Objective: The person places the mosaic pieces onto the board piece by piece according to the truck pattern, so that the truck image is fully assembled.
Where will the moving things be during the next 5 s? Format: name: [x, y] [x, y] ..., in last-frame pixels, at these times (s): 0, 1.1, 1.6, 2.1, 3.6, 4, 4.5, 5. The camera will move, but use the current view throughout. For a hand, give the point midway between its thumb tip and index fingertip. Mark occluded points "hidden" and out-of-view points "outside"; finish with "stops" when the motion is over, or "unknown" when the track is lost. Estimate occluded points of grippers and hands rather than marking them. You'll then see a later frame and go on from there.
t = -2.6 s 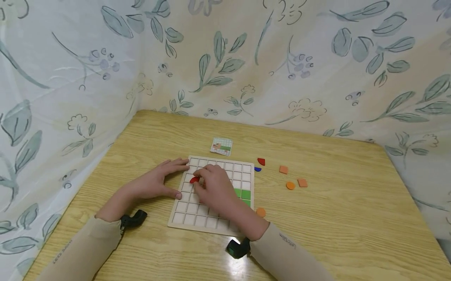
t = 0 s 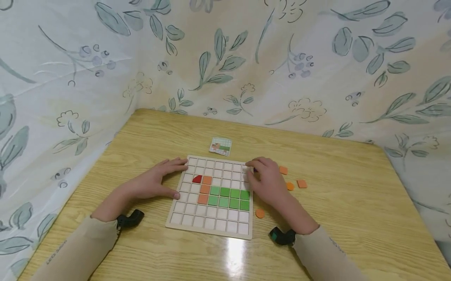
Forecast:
red quarter-circle tile: hidden [264, 161] [265, 162] [263, 163] [211, 195] [195, 195] [186, 187] [185, 188]
right hand: [248, 169] [266, 160] [261, 162] [262, 162] [213, 197] [196, 197] [187, 189] [188, 189]

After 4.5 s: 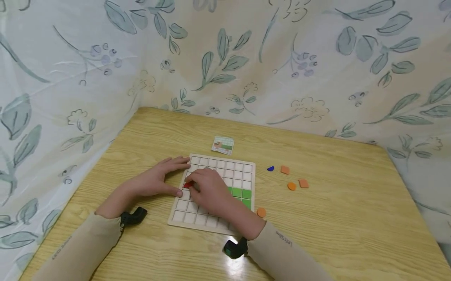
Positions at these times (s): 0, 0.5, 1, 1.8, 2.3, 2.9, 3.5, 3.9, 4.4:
right hand: [189, 187] [189, 187] [191, 188] [196, 197] [220, 191] [269, 166] stops

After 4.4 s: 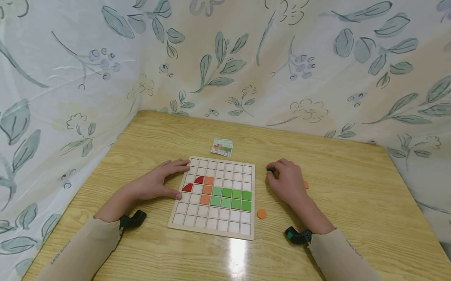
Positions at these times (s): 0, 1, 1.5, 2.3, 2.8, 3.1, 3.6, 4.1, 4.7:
blue semicircle tile: [271, 170] [247, 178] [214, 192] [195, 190] stops
right hand: [270, 170] [246, 180] [213, 194] [193, 191] [195, 192] [195, 193] [197, 191] [205, 193] [241, 184]

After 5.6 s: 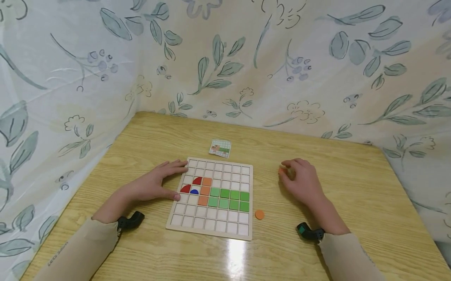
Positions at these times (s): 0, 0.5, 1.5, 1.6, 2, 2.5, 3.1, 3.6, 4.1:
orange square tile: [283, 169] [281, 171] [268, 176] [266, 177] [251, 182] [230, 190] [204, 195] [193, 199] [193, 199]
right hand: [284, 169] [284, 173] [270, 176] [267, 177] [251, 184] [231, 192] [204, 196] [195, 200] [195, 201]

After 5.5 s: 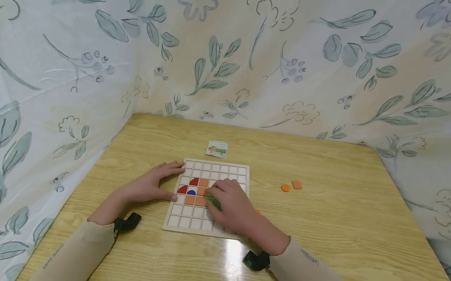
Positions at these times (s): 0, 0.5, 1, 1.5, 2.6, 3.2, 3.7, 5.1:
orange square tile: [297, 185] [297, 185] [297, 185] hidden [296, 185] [288, 183] [265, 191] [190, 201]
right hand: [207, 198] [231, 192] [256, 184] [283, 179] [297, 186] [289, 185] [267, 193] [192, 203]

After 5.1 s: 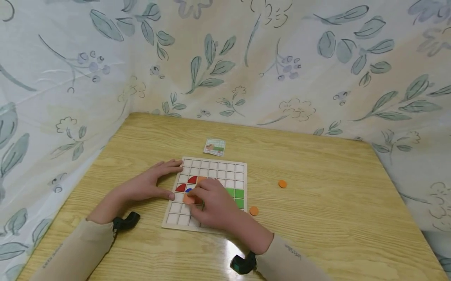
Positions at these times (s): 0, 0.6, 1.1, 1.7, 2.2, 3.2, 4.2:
orange square tile: [189, 199] [178, 199] stops
right hand: [190, 201] [180, 200] [178, 198] [180, 199] [197, 201] [248, 209] [252, 213]

